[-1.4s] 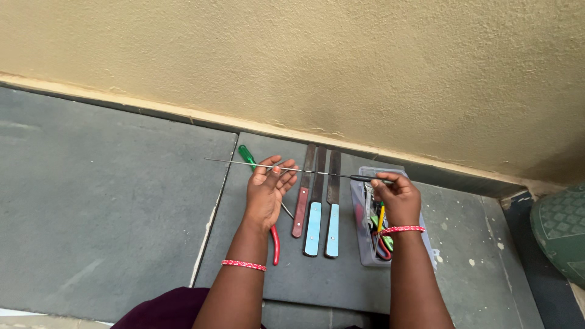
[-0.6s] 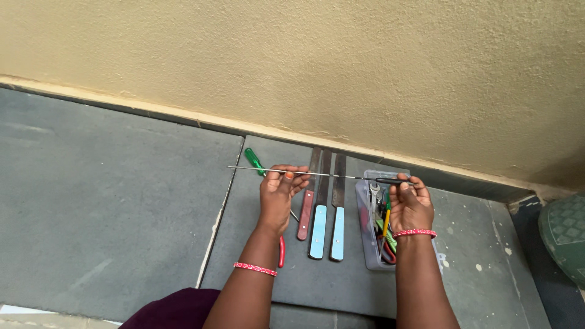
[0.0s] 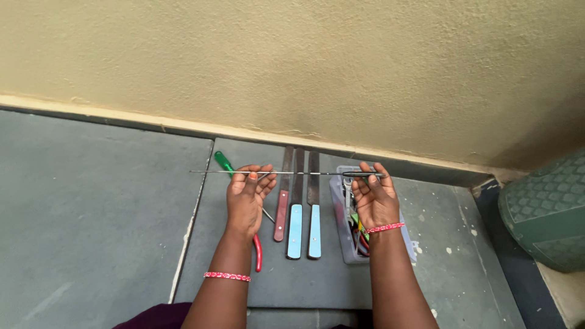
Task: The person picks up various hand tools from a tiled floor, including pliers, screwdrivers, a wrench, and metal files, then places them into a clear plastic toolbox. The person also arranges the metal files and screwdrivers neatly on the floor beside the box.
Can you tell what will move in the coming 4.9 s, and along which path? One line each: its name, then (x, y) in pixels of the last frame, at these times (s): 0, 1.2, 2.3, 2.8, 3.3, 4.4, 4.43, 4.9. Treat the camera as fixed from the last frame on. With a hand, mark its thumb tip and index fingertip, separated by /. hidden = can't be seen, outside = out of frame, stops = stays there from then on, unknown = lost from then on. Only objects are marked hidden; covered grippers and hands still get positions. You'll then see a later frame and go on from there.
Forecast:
long thin metal rod with black handle: (289, 173) (240, 193) (219, 202) (217, 201) (218, 206) (201, 202) stops
long green-handled screwdriver: (241, 186) (241, 186) (241, 186) (248, 181) (291, 177) (257, 183) (248, 179) (230, 191)
left hand: (254, 172)/(256, 168) (261, 199)/(259, 193) (230, 209)/(228, 198) (230, 209)/(227, 200) (230, 209)/(228, 203) (254, 195)/(253, 180) (248, 195)/(245, 180) (224, 207)/(224, 197)
right hand: (372, 177)/(377, 167) (297, 215)/(294, 208) (270, 227)/(268, 215) (280, 205)/(278, 201) (326, 202)/(318, 200) (320, 191)/(318, 180) (310, 200)/(307, 187) (253, 253)/(248, 227)

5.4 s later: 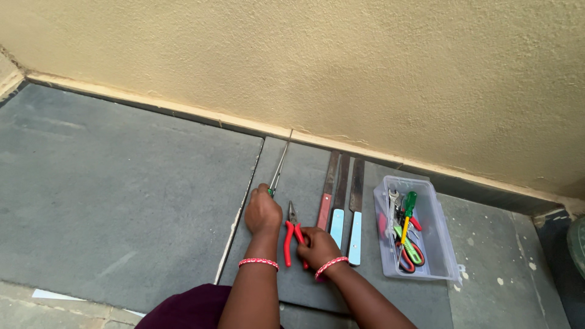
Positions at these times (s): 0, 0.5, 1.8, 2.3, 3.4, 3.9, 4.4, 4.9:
long green-handled screwdriver: (273, 184) (287, 173) (295, 173) (300, 174) stops
red-handled needle-nose pliers: (293, 230) (335, 199) (343, 197) (347, 185) (341, 186) (332, 184) (344, 182) (346, 182)
left hand: (266, 200)/(266, 190) (286, 199)/(284, 177) (292, 199)/(293, 189) (329, 191)/(330, 187) (342, 192)/(339, 176) (336, 188)/(339, 172) (324, 179)/(329, 165) (324, 179)/(329, 168)
right hand: (302, 247)/(300, 236) (338, 213)/(332, 204) (345, 207)/(339, 199) (348, 206)/(352, 189) (344, 202)/(347, 191) (339, 207)/(348, 189) (356, 201)/(366, 193) (359, 203)/(366, 197)

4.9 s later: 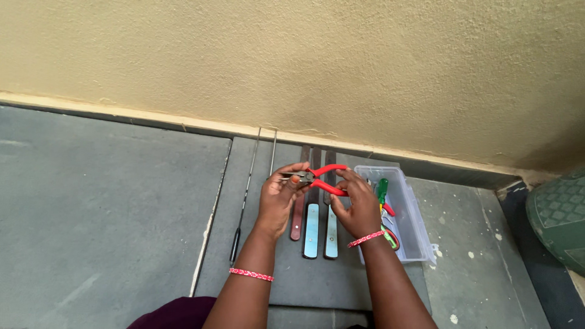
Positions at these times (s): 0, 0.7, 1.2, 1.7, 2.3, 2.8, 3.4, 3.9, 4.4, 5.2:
red-handled needle-nose pliers: (315, 178) (324, 177) (319, 178) (316, 188) (306, 183) (308, 187) (310, 182) (308, 187) (315, 184) (317, 185)
left hand: (297, 176)/(301, 164) (317, 195)/(314, 180) (315, 193)/(313, 179) (309, 190)/(315, 175) (315, 189)/(315, 172) (314, 196)/(313, 173) (314, 193)/(308, 169) (309, 187)/(312, 171) (315, 189)/(311, 164) (309, 190)/(308, 174)
right hand: (334, 196)/(340, 189) (336, 192)/(329, 194) (331, 195)/(326, 198) (321, 211)/(313, 207) (318, 204)/(320, 191) (339, 201)/(326, 189) (336, 197)/(333, 195) (319, 210)/(320, 195) (337, 192)/(328, 203) (327, 203)/(319, 203)

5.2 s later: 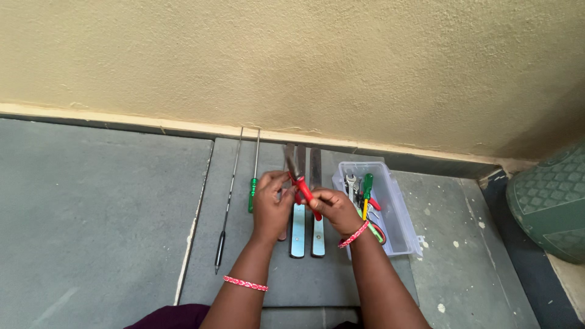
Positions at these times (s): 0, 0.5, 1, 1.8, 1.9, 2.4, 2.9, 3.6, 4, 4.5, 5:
red-handled needle-nose pliers: (300, 183) (303, 182) (309, 185) (312, 188) (312, 188) (312, 188) (304, 194) (295, 199) (293, 197) (302, 178) (304, 179)
left hand: (292, 188)/(291, 172) (301, 186)/(304, 171) (274, 178)/(306, 170) (275, 189)/(303, 179) (277, 190)/(303, 180) (275, 186)/(302, 179) (266, 178)/(297, 172) (256, 169)/(294, 167) (251, 169)/(289, 161) (308, 193)/(310, 190) (304, 191)/(307, 184)
right hand: (311, 201)/(303, 201) (312, 195)/(319, 185) (316, 200)/(320, 185) (316, 204)/(324, 190) (316, 204)/(325, 191) (318, 205)/(324, 193) (315, 207)/(315, 206) (314, 202)/(316, 218) (315, 199)/(306, 214) (328, 183)/(320, 206) (320, 188)/(310, 207)

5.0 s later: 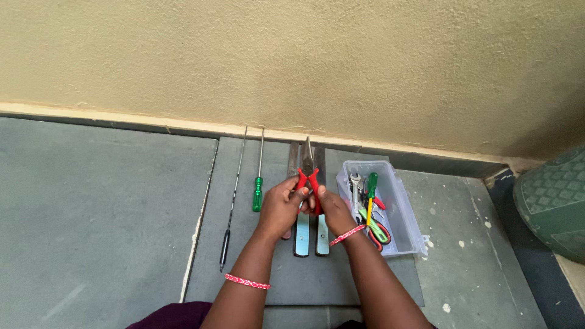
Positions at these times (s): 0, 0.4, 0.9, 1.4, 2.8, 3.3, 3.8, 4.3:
long green-handled screwdriver: (260, 171) (260, 171) (260, 171) (260, 171) (260, 171) (260, 171) (260, 171) (313, 165)
red-handled needle-nose pliers: (308, 176) (303, 179) (364, 161) (369, 194) (360, 201) stops
left hand: (307, 189)/(310, 181) (301, 188)/(308, 181) (293, 185)/(292, 169) (299, 192)/(299, 179) (278, 190)/(279, 178) (271, 203)/(254, 192) (261, 201)/(250, 198) (296, 194)/(298, 195)
right hand: (324, 186)/(313, 205) (312, 194)/(301, 202) (364, 180)/(357, 183) (369, 197)/(365, 208) (379, 200)/(376, 196) (302, 207)/(301, 200) (298, 212)/(299, 205) (337, 181)/(333, 173)

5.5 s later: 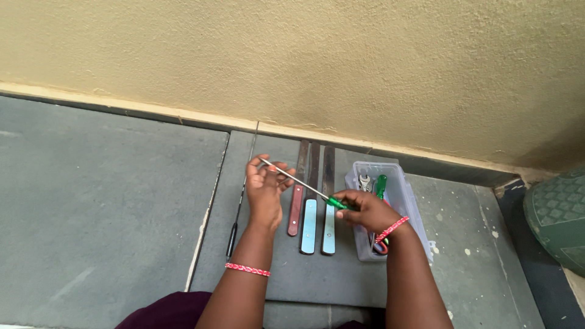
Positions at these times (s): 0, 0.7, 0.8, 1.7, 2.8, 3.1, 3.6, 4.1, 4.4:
long green-handled screwdriver: (315, 191) (328, 176) (328, 173) (302, 180) (406, 206) (410, 213) (387, 216) (383, 215) (378, 216)
left hand: (274, 165)/(268, 155) (268, 163)/(272, 160) (275, 164)/(277, 157) (309, 179)/(310, 179) (302, 182)/(302, 172) (299, 184)/(300, 174) (300, 187)/(302, 176) stops
right hand: (338, 216)/(332, 203) (372, 176)/(363, 183) (373, 173)/(362, 184) (332, 186)/(325, 201) (402, 220)/(407, 209) (404, 219)/(406, 226) (382, 229)/(391, 227) (374, 225)/(383, 224) (366, 227)/(380, 224)

